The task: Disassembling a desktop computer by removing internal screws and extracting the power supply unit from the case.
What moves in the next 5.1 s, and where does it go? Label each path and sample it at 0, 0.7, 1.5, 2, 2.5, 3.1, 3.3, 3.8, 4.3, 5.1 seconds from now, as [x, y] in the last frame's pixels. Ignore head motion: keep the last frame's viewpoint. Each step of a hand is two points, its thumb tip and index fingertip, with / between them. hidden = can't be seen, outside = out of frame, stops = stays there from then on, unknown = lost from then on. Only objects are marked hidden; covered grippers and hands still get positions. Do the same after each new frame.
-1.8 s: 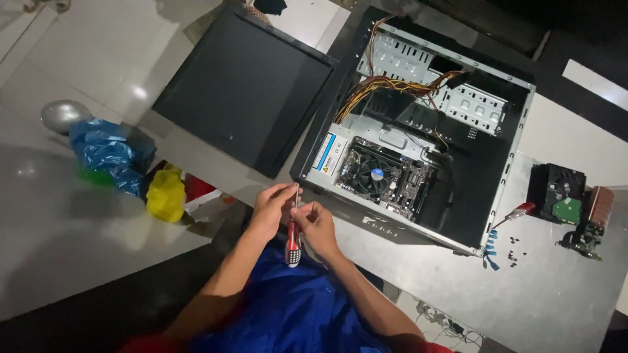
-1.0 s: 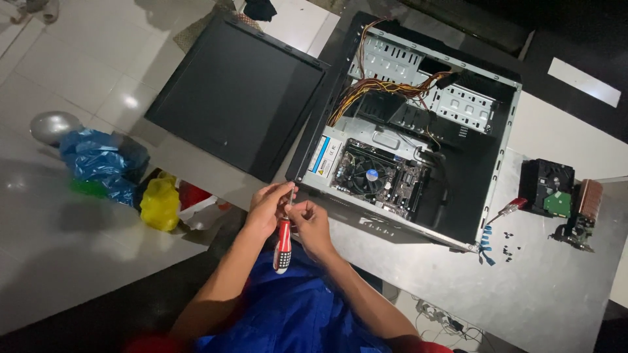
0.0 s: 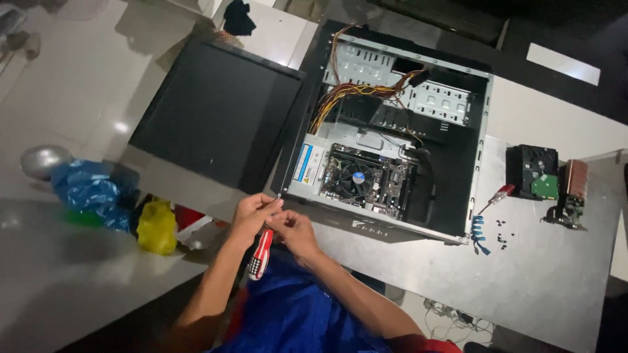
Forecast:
left hand: [284, 202]/[280, 204] [283, 204]/[280, 202] [282, 199]/[281, 200] [281, 201]/[280, 199] [254, 218]/[269, 229] [260, 247]/[257, 241] [245, 235]/[270, 239] [263, 244]/[258, 229] [260, 239]/[262, 231] [259, 233]/[265, 221]
right hand: [268, 220]/[271, 222] [266, 221]/[271, 222] [267, 218]/[270, 221] [264, 219]/[268, 218] [268, 217]/[271, 216] [267, 206]/[272, 207] [269, 207]/[272, 206] [270, 203]/[273, 203] [274, 202]/[268, 202] [275, 199]/[272, 204]

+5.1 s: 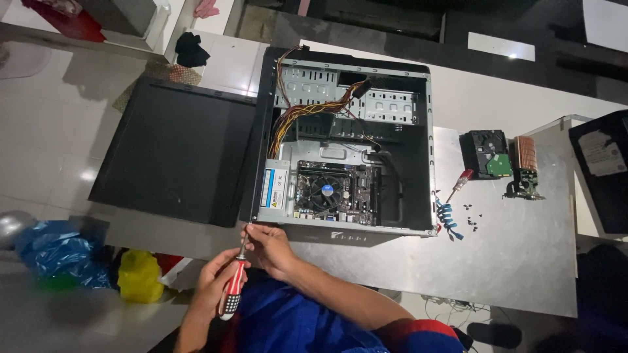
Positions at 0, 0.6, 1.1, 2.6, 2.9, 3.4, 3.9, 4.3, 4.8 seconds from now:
red and white screwdriver with checkered grip: [237, 278] [238, 278] [241, 279] [247, 278] [262, 269] [317, 271] hidden hidden hidden
left hand: [238, 264]/[242, 250] [236, 263]/[243, 251] [251, 262]/[249, 252] [255, 261]/[249, 248] [245, 252]/[240, 253] [283, 186]/[285, 165] [286, 184]/[281, 163] [284, 180]/[282, 163] [264, 170]/[263, 151]
right hand: [247, 227]/[244, 233] [246, 224]/[247, 234] [247, 224]/[249, 233] [245, 233]/[251, 230] [247, 241]/[251, 244] [310, 255]/[310, 265] [426, 254]/[418, 253] [489, 241]/[482, 236] [477, 223]/[479, 222]

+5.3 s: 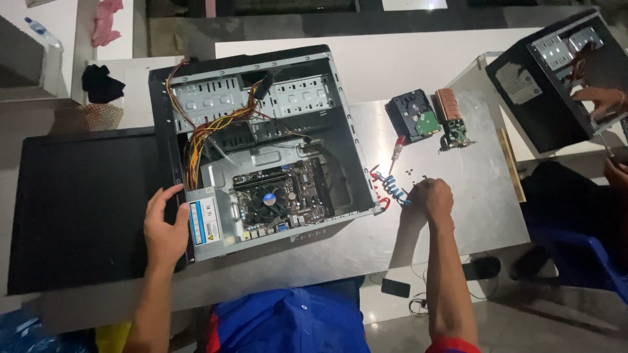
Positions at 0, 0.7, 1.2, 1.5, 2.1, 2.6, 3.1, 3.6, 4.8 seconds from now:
red and white screwdriver with checkered grip: hidden hidden hidden [421, 202] [358, 233] [283, 269] [294, 312] [295, 313] [271, 291]
small black screw: hidden hidden hidden [413, 170] [339, 208] [255, 273] hidden hidden hidden
left hand: [183, 207]/[179, 188] [203, 208]/[192, 186] [205, 205]/[205, 187] [209, 206]/[206, 187] [198, 209]/[191, 193] [258, 262]/[261, 263] [268, 265]/[272, 265] [271, 264]/[275, 263] [259, 251]/[255, 253]
right hand: [426, 185]/[423, 186] [424, 181]/[423, 182] [431, 174]/[432, 171] [420, 172]/[417, 166] [349, 207]/[350, 200] [254, 274]/[254, 274] [264, 282]/[266, 287] [262, 280]/[257, 277] [252, 267]/[260, 265]

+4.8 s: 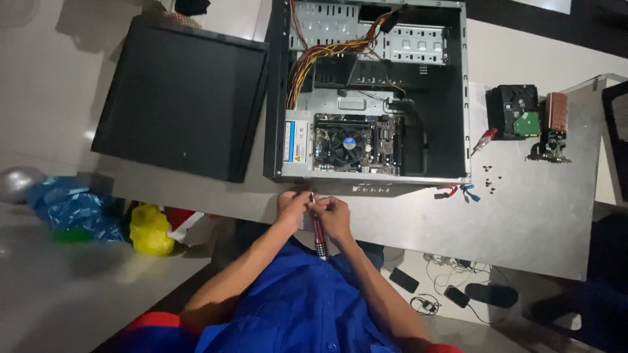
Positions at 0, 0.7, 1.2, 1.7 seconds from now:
red and white screwdriver with checkered grip: [318, 231] [305, 230] stops
left hand: [314, 193]/[306, 195] [303, 193]/[290, 195] [302, 193]/[296, 194] [306, 193]/[295, 195]
right hand: [308, 204]/[314, 205] [300, 202]/[307, 202] stops

